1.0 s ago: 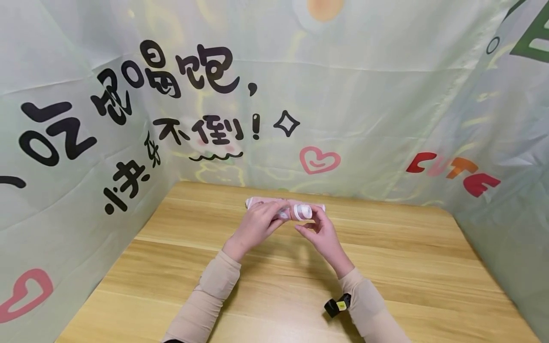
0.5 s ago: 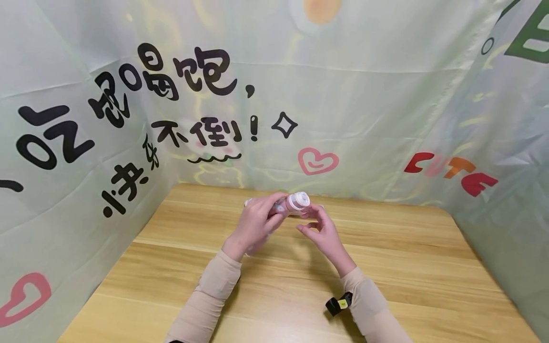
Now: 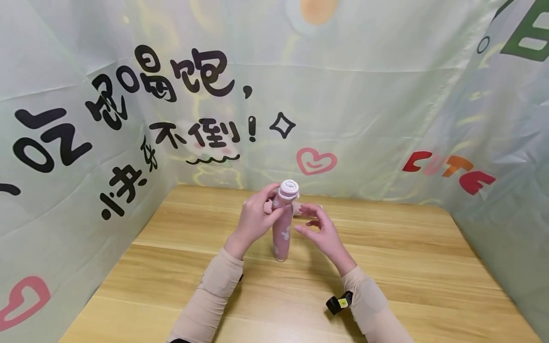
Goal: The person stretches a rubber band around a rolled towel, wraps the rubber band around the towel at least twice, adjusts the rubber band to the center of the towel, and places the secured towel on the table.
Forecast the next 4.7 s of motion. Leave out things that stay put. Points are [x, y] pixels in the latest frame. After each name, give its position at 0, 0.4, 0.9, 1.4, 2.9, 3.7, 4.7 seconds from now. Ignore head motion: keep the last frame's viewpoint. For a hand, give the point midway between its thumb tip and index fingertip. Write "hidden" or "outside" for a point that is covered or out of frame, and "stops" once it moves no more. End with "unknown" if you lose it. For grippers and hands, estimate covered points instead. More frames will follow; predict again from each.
rolled pink towel with white pattern: [283, 222] [265, 223] [263, 226] [268, 226] [284, 231] [286, 234] [282, 231]
thin tan rubber band: [285, 201] [255, 203] [244, 206] [249, 209] [258, 218] [257, 224] [250, 223]
left hand: [287, 197] [255, 193] [242, 198] [249, 206] [261, 215] [258, 222] [254, 219]
right hand: [304, 218] [300, 221] [274, 224] [266, 221] [278, 226] [262, 231] [269, 235]

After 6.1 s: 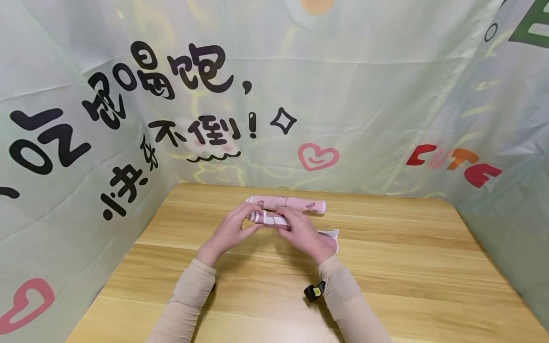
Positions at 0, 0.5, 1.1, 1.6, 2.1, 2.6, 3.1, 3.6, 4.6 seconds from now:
left hand: [266, 221] [266, 220] [259, 218] [256, 216] [261, 217] [264, 219] [264, 220] [259, 218] [259, 214]
right hand: [280, 222] [281, 219] [277, 220] [273, 220] [269, 218] [269, 223] [271, 229] [268, 225] [275, 227]

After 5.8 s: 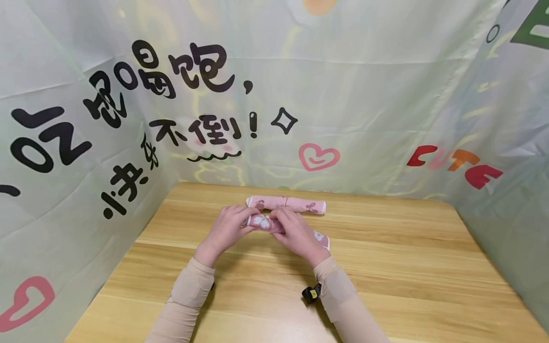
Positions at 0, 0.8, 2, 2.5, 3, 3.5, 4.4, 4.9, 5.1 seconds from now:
thin tan rubber band: [262, 218] [268, 222] [268, 223] [272, 224] [274, 224] [273, 224] [269, 227] [270, 232] [272, 232]

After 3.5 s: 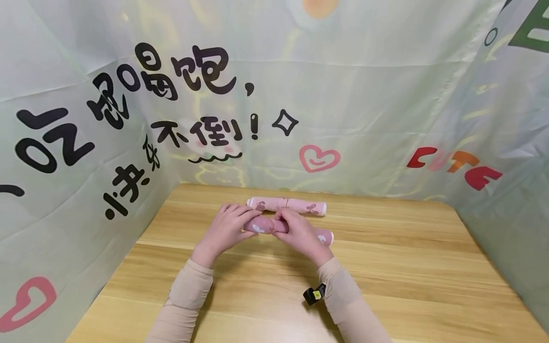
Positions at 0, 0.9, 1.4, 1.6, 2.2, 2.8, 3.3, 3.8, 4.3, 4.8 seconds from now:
rolled pink towel with white pattern: [287, 231] [281, 237] [280, 240] [280, 240] [277, 234] [278, 234] [280, 231] [277, 230] [280, 231] [284, 229]
right hand: [278, 228] [272, 227] [276, 232] [281, 234] [281, 229] [275, 232] [273, 236] [278, 239] [279, 234] [281, 226]

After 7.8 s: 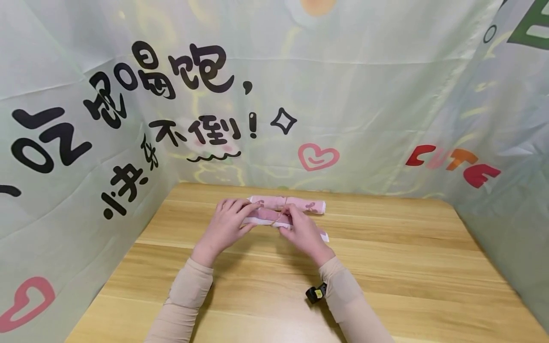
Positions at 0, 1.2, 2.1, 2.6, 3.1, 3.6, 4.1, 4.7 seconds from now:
right hand: [285, 221] [271, 230] [273, 232] [283, 230] [282, 229] [275, 230] [273, 232] [273, 235]

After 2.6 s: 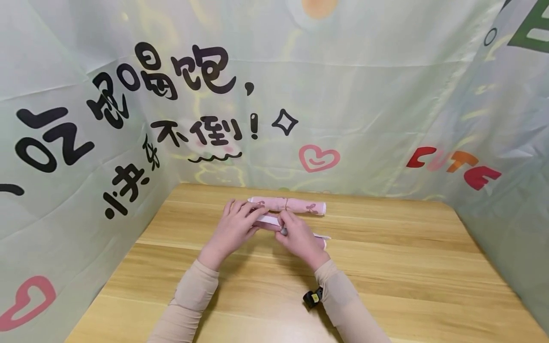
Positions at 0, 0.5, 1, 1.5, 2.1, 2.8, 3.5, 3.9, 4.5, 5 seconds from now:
thin tan rubber band: [280, 225] [282, 226] [275, 226] [268, 224] [271, 227] [277, 226] stops

